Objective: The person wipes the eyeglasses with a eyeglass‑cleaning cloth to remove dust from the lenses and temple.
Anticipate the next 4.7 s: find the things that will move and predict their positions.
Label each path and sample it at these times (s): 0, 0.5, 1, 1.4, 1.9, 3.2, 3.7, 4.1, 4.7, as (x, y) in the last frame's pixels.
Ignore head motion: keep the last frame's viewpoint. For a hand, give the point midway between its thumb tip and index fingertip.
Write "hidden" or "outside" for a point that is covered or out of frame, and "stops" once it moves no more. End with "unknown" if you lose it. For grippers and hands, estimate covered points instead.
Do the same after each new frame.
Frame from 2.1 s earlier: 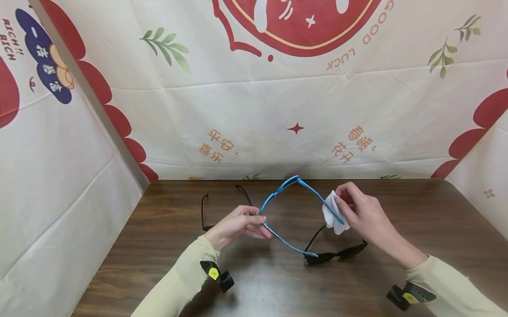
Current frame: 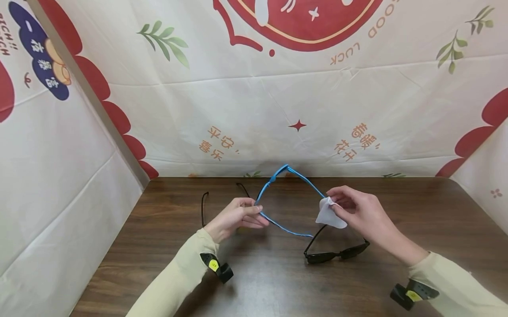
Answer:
blue-framed sunglasses: (275, 180) (283, 189) (296, 197) (290, 191) (281, 186) (297, 188) (296, 188) (289, 191) (268, 177)
white cleaning cloth: (330, 214) (327, 212) (315, 200) (325, 206) (330, 217) (291, 230) (286, 218) (289, 225) (311, 232)
left hand: (270, 210) (277, 219) (287, 228) (284, 222) (274, 215) (289, 219) (289, 213) (279, 207) (261, 199)
right hand: (337, 202) (334, 199) (326, 186) (336, 193) (346, 206) (297, 221) (292, 208) (294, 215) (314, 217)

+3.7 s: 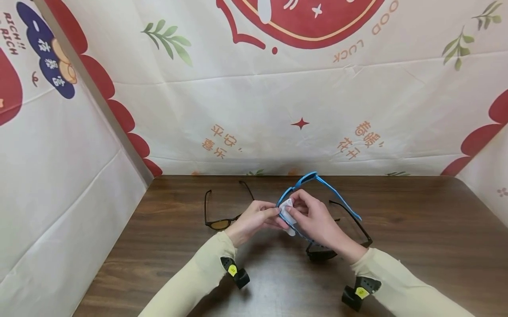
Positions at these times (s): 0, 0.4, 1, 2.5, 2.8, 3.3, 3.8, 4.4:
blue-framed sunglasses: (298, 186) (290, 188) (268, 174) (285, 179) (278, 171) (264, 167) (285, 188) (286, 202)
white cleaning cloth: (288, 216) (292, 223) (313, 230) (281, 226) (300, 236) (329, 209) (329, 214) (333, 217)
left hand: (292, 211) (282, 205) (264, 197) (282, 208) (274, 201) (264, 189) (271, 198) (275, 212)
right hand: (294, 206) (297, 213) (316, 215) (291, 214) (311, 220) (345, 198) (346, 204) (349, 205)

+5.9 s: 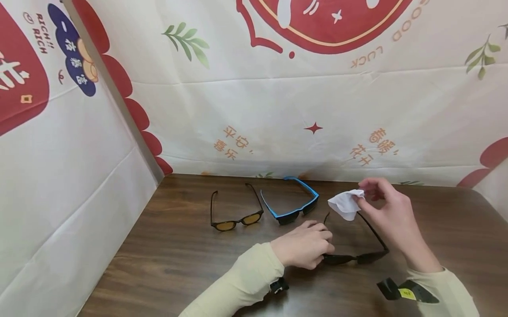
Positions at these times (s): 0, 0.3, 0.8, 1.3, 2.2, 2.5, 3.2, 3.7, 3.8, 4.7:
black sunglasses: (354, 257) (354, 251) (358, 221) (355, 190) (348, 195) (342, 188) (342, 186) (347, 193) (348, 196) (350, 200)
white cleaning cloth: (345, 203) (335, 195) (354, 191) (354, 202) (333, 197) (322, 207) (324, 205) (372, 181) (370, 178) (357, 183)
left hand: (334, 257) (335, 245) (335, 220) (334, 204) (325, 209) (318, 203) (320, 202) (325, 207) (327, 209) (329, 211)
right hand: (366, 192) (357, 183) (375, 175) (365, 188) (343, 203) (335, 209) (335, 208) (382, 179) (381, 177) (369, 185)

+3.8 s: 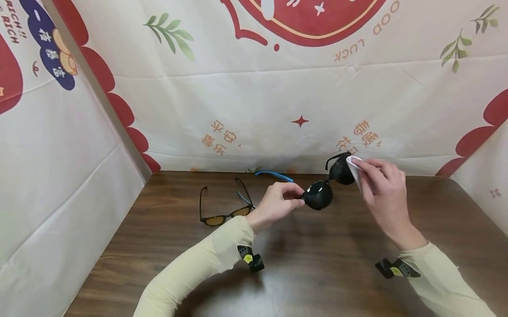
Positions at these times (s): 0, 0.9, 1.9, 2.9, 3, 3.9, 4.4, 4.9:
black sunglasses: (329, 180) (332, 186) (330, 186) (309, 190) (308, 189) (319, 191) (321, 197) (321, 197)
white cleaning cloth: (354, 169) (342, 174) (346, 182) (311, 195) (309, 195) (305, 207) stops
left hand: (314, 201) (316, 203) (311, 202) (311, 204) (313, 208) (324, 223) (325, 231) (322, 229)
right hand: (364, 167) (353, 176) (357, 181) (324, 196) (322, 196) (318, 209) stops

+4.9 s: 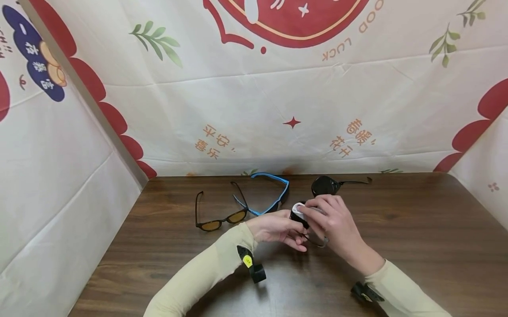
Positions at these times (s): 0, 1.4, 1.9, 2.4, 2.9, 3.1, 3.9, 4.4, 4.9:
black sunglasses: (314, 198) (310, 210) (306, 209) (307, 207) (302, 199) (297, 197) (290, 192) (297, 202) (297, 202)
white cleaning cloth: (298, 210) (323, 202) (318, 196) (322, 212) (340, 213) (349, 205) (357, 207) (337, 203) (335, 202)
left hand: (316, 231) (311, 237) (308, 236) (308, 231) (300, 217) (295, 217) (288, 215) (292, 223) (290, 222)
right hand: (309, 213) (332, 196) (329, 197) (325, 200) (344, 200) (356, 192) (363, 195) (342, 190) (342, 192)

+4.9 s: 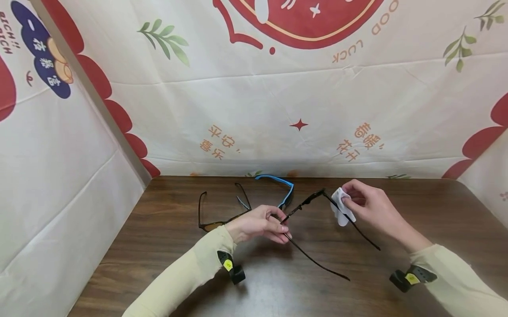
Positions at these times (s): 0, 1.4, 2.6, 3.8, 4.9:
black sunglasses: (302, 205) (292, 194) (290, 190) (297, 188) (284, 177)
white cleaning cloth: (342, 207) (344, 212) (355, 213) (297, 229) (325, 237)
left hand: (295, 226) (288, 216) (286, 213) (294, 217) (281, 206)
right hand: (350, 197) (351, 202) (367, 203) (304, 222) (328, 227)

